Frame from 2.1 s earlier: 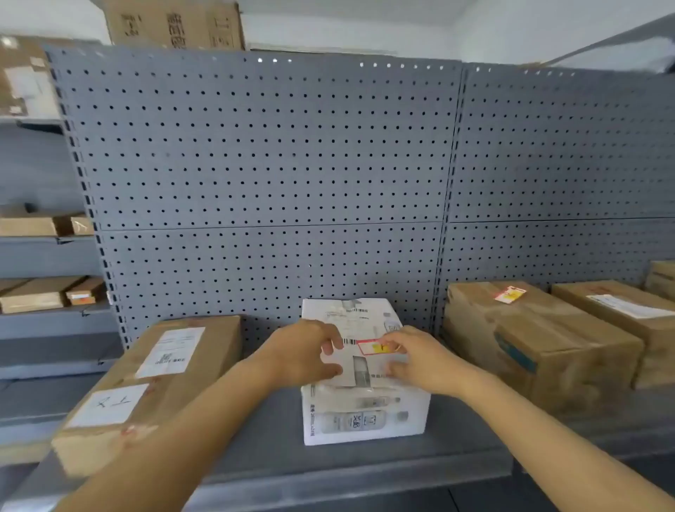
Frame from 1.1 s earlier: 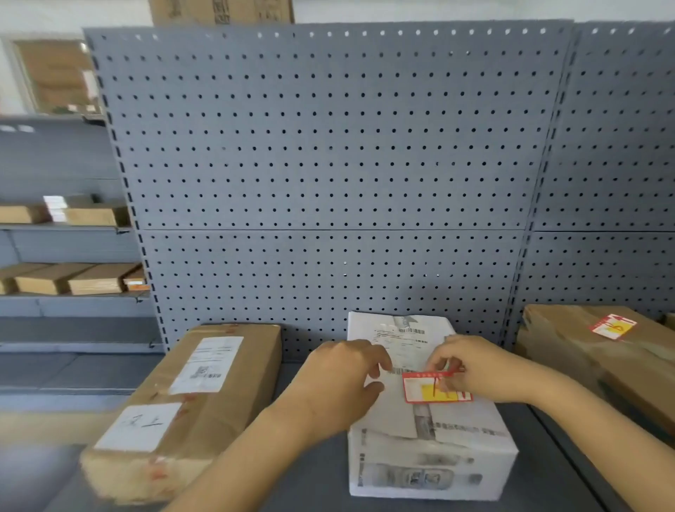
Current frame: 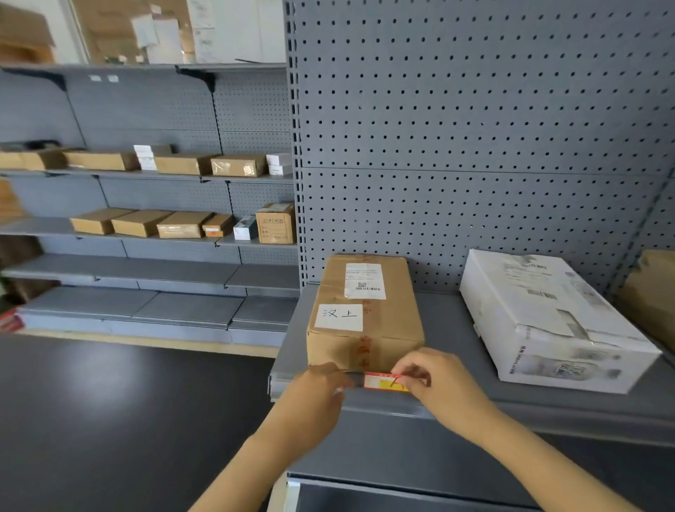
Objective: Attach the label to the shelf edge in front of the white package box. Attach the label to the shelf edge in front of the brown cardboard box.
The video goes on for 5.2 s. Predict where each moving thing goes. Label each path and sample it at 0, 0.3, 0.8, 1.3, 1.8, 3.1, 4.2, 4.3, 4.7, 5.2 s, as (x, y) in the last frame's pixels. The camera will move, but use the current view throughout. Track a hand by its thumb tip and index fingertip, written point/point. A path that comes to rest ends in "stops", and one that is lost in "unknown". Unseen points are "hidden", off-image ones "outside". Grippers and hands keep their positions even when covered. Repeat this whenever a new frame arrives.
red and yellow label marked A: (387, 382) (385, 388) (378, 384) (360, 397) (386, 393) hidden hidden hidden hidden hidden
left hand: (341, 387)/(358, 381) (339, 405)/(363, 392) (321, 418)/(353, 408) (331, 417)/(354, 400) (366, 398)/(388, 392) outside outside outside outside outside
right hand: (401, 382)/(391, 380) (398, 384)/(390, 383) (391, 379)/(384, 379) (367, 385)/(359, 383) (402, 392)/(399, 393) outside outside outside outside outside

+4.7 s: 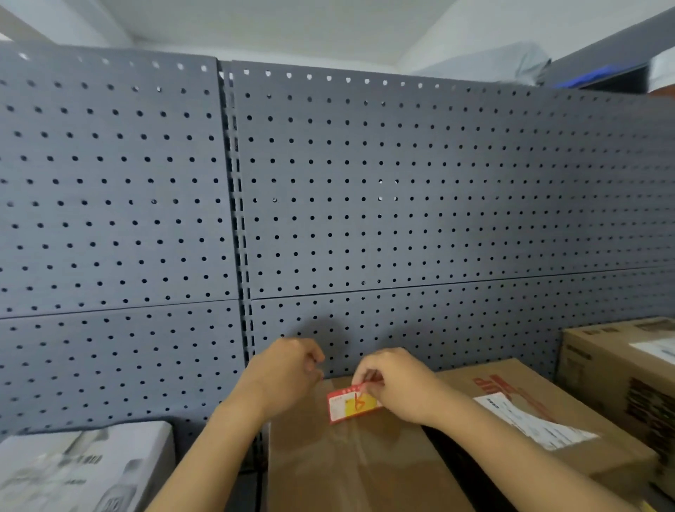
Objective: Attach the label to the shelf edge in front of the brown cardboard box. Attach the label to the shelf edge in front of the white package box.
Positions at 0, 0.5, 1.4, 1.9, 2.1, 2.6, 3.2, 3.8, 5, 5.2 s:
red and yellow label marked B: (353, 402) (341, 480) outside outside outside outside outside outside hidden hidden
left hand: (319, 365)/(325, 357) (288, 424)/(308, 413) outside outside outside outside outside outside outside outside
right hand: (361, 381)/(351, 386) (363, 473)/(344, 472) outside outside outside outside outside outside outside outside

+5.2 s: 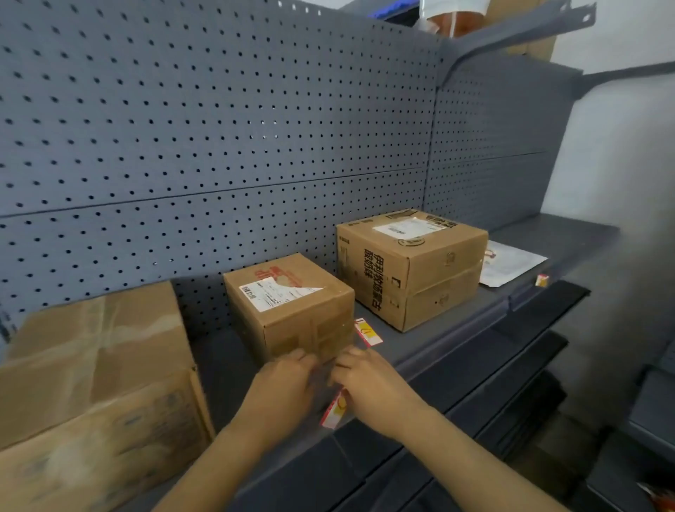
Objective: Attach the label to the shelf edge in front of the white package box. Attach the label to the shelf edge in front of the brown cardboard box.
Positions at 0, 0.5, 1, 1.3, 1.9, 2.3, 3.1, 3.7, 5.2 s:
red and yellow label marked C: (335, 410) (343, 407) (308, 415) (207, 486) outside outside outside outside outside
red and yellow label marked D: (367, 331) (367, 331) (367, 331) (367, 331) (367, 331) (367, 331) (367, 331) (367, 331) (363, 351)
left hand: (317, 371)/(324, 365) (309, 372)/(316, 371) (259, 411)/(268, 396) (140, 494)/(158, 472) outside outside outside (274, 432)/(290, 424) (356, 348)/(360, 342)
right hand: (351, 390)/(334, 386) (349, 391)/(338, 395) (312, 392)/(303, 395) (229, 451)/(220, 458) (161, 504)/(152, 508) (156, 499)/(148, 505) outside (307, 418)/(302, 414) (373, 353)/(358, 332)

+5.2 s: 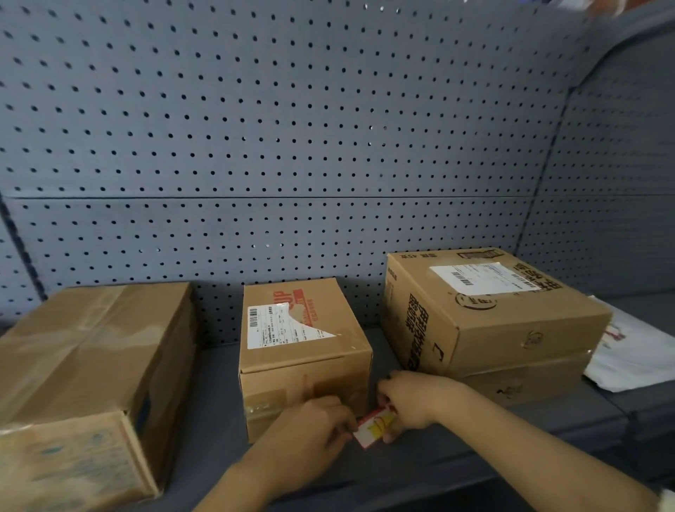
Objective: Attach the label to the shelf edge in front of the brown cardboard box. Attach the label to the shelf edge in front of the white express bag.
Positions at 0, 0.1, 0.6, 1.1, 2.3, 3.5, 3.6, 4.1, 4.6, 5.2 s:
red and yellow label marked D: (374, 426) (371, 426) (378, 428) (367, 450) (358, 477) (356, 483) (352, 488) (330, 501) (358, 496) (347, 499)
left hand: (354, 430)/(364, 423) (351, 430)/(361, 422) (333, 437)/(342, 432) (321, 495)/(331, 487) outside outside/(323, 478) outside/(324, 481) outside (349, 497)/(361, 470) outside
right hand: (383, 437)/(377, 398) (381, 438)/(375, 402) (382, 432)/(376, 409) (376, 439)/(375, 442) (374, 468)/(367, 469) (372, 472)/(365, 475) (369, 473)/(362, 479) (334, 483)/(325, 491) (368, 471)/(362, 448) (592, 488)/(580, 471)

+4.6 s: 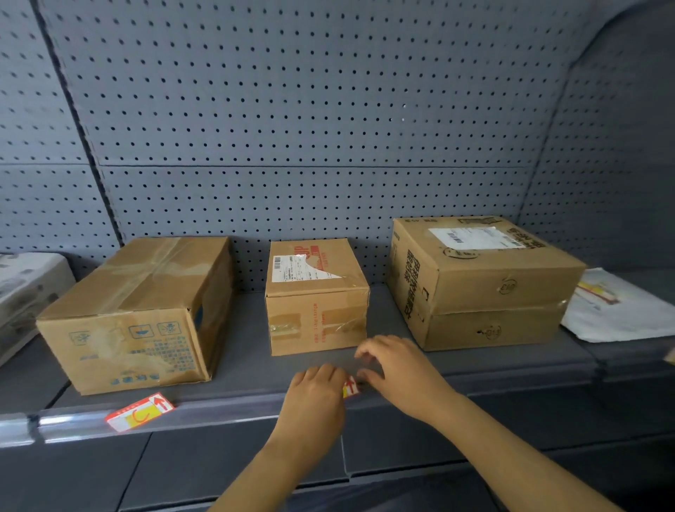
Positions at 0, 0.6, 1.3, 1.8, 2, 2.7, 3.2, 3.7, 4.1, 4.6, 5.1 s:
red and yellow label marked E: (671, 356) (671, 356) (671, 356) (673, 357) (672, 355) (643, 335) (536, 345) (502, 347) (502, 351) (502, 353) (497, 369)
left hand: (340, 383)/(351, 368) (486, 416)/(501, 407) (648, 374)/(657, 378) (668, 312)/(667, 317) outside/(674, 312) (636, 322)/(638, 326) (516, 345)/(514, 347) (487, 372)/(493, 365) (485, 378)/(490, 368) (481, 383)/(484, 361) (485, 382)/(493, 360)
right hand: (356, 368)/(353, 354) (533, 392)/(527, 381) outside outside outside (666, 324)/(653, 323) (556, 333)/(546, 335) (520, 340)/(510, 337) (517, 342)/(506, 338) (516, 345)/(506, 340) (508, 359)/(500, 357)

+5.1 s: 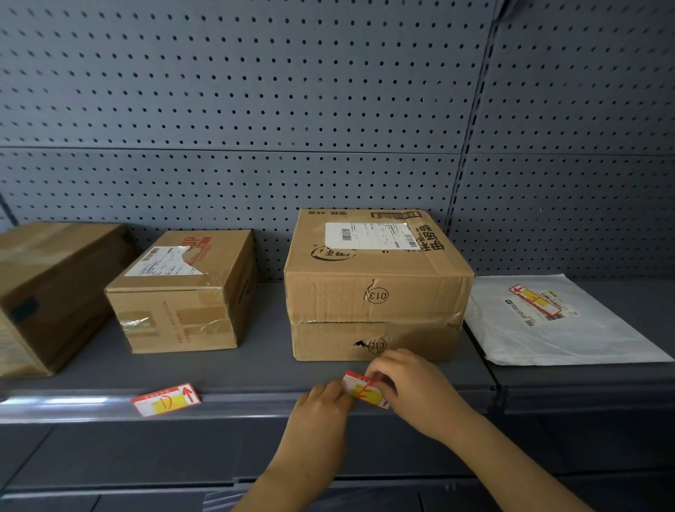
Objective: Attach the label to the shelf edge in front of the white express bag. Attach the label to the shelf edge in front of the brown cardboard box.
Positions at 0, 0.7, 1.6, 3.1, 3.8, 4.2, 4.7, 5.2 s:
red and yellow label marked E: (366, 390) (384, 398) hidden hidden (376, 391) (376, 391) (376, 391) hidden
red and yellow label marked F: (536, 300) (536, 300) (531, 295) (566, 326) (617, 361) (613, 377) (582, 398) (596, 399)
left hand: (341, 405)/(361, 379) (366, 397)/(371, 399) (540, 316)/(547, 311) (556, 329)/(552, 326) (588, 397)/(586, 394) (570, 415)/(564, 398) (569, 420)/(588, 382) (584, 399)/(603, 373)
right hand: (375, 381)/(366, 377) (406, 371)/(397, 366) (548, 299)/(529, 289) (560, 317)/(564, 314) (641, 351)/(630, 349) (636, 371)/(625, 367) (598, 384)/(582, 375) (627, 403)/(605, 387)

